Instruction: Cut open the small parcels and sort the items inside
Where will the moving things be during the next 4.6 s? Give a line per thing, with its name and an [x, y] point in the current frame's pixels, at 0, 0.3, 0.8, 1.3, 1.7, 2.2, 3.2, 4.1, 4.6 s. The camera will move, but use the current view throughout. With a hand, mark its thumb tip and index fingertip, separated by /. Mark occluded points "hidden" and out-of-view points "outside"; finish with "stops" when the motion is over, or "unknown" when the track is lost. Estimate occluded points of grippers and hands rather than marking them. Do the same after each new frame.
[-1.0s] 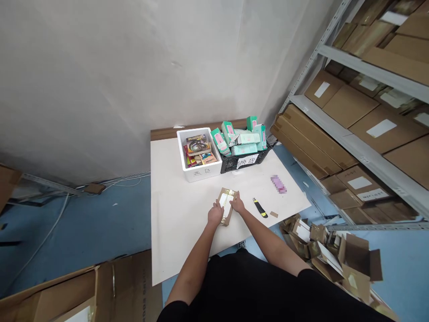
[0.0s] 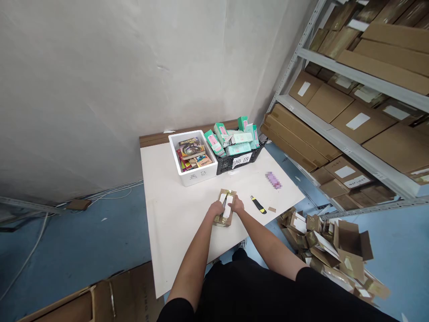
small cardboard parcel with white padding: [225, 207] [224, 207] [225, 206] [225, 207] [226, 207] [224, 203] [224, 203] [192, 211] [190, 212]
green and white product box: hidden hidden [225, 207] [225, 207] [225, 207] [224, 207] [224, 208] [227, 195] [229, 204]
left hand: [223, 208]/[222, 205] [215, 206]/[218, 208] [211, 208]/[201, 200] [221, 215]/[223, 219] [223, 229]/[223, 226] [222, 226]/[223, 226] [222, 225]/[224, 225] [193, 231]/[194, 232] [198, 221]/[198, 214]
right hand: [229, 204]/[233, 198] [229, 205]/[233, 198] [234, 206]/[234, 198] [233, 205]/[229, 198] [232, 198]/[228, 186] [226, 205]/[222, 198] [222, 201]/[224, 197] [229, 190]/[228, 182] [228, 212]/[230, 192]

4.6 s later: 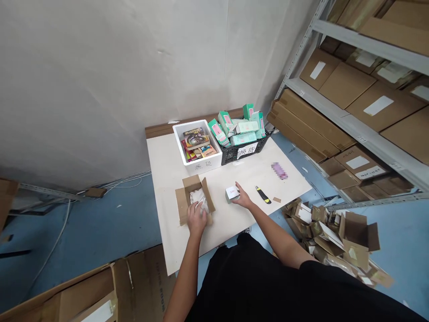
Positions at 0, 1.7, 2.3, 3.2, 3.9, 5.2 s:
white bottle: hidden [231, 191] [234, 182] [230, 172] [236, 173] [235, 173]
right hand: [232, 201]/[234, 182] [232, 195]/[233, 188] [232, 182]/[237, 175] [231, 187]/[235, 156] [234, 190]/[244, 161] [232, 190]/[245, 164]

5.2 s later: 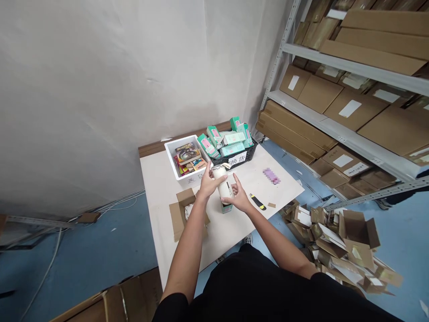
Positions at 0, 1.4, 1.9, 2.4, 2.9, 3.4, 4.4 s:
green and white product box: [227, 207] [227, 198] [226, 200] [228, 201] [227, 202] [226, 179] [225, 128]
white bottle: [223, 183] [226, 200] hidden hidden hidden hidden hidden
left hand: [227, 177]/[209, 160] [228, 202]/[224, 192] [225, 203]/[223, 195] [227, 209]/[228, 201] [227, 208]/[225, 201] [223, 186]/[221, 179] [227, 132]/[220, 130]
right hand: [222, 200]/[234, 174] [232, 199]/[236, 203] [231, 206]/[230, 202] [235, 207]/[234, 201] [232, 208]/[233, 202] [229, 185]/[231, 183] [227, 127]/[222, 124]

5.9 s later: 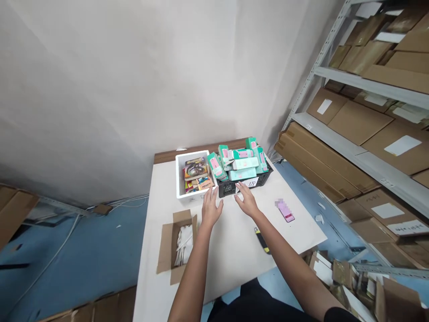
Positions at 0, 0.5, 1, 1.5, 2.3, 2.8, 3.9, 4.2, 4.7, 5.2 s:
small cardboard parcel with white padding: [179, 246] [181, 246] [202, 233] [285, 215] outside hidden hidden hidden hidden hidden
left hand: [220, 200]/[218, 187] [181, 264]/[180, 250] [195, 261]/[199, 259] [275, 241]/[276, 236] [428, 312]/outside [364, 263]/[373, 253] outside outside outside outside
right hand: [236, 195]/[234, 184] [190, 261]/[184, 248] [213, 257]/[212, 257] [290, 245]/[288, 243] outside [392, 277]/[394, 261] outside outside outside outside

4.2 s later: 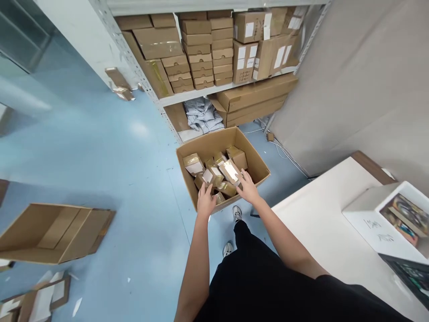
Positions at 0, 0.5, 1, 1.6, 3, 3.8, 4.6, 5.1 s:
small taped cardboard parcel with white label: [231, 173] [231, 164] [231, 171] [228, 171] [338, 243] [360, 261] [370, 264] [384, 267]
left hand: [215, 195]/[213, 185] [228, 172]/[225, 164] [227, 172]/[223, 166] [231, 178]/[227, 174] [328, 241]/[334, 233] [353, 258]/[344, 230] [376, 252]/[368, 243] [382, 261]/[378, 253]
right hand: [238, 188]/[235, 175] [240, 166]/[237, 158] [240, 173]/[236, 165] [236, 171]/[232, 168] [344, 261]/[350, 249] [353, 291]/[362, 275] [384, 279]/[393, 270] [395, 292]/[422, 288]

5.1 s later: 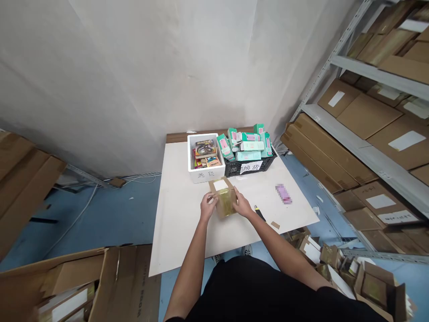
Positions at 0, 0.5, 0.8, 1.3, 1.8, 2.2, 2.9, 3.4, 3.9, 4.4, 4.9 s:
small taped cardboard parcel with white label: [223, 197] [226, 192] [227, 193] [233, 202] [232, 203] [234, 202] [236, 203] [229, 208] [229, 208] stops
black and yellow utility knife: [259, 213] [259, 213] [257, 211] [254, 213] [228, 190] [234, 198] [259, 216] [243, 197] [253, 205] stops
left hand: [217, 199]/[215, 195] [226, 201]/[220, 187] [227, 205]/[222, 189] [236, 215]/[226, 199] [238, 215]/[227, 198] [239, 216]/[229, 198] [239, 215]/[232, 200] [238, 219]/[228, 211] [238, 218]/[235, 203] [242, 212]/[235, 201] unknown
right hand: [233, 204]/[234, 187] [246, 206]/[242, 194] [264, 213]/[262, 204] [260, 221]/[259, 209] [237, 195]/[232, 187] [239, 207]/[234, 198] [263, 224]/[258, 213] [243, 207]/[249, 195] [257, 207]/[256, 206] [250, 203]/[253, 212] [251, 201]/[253, 212]

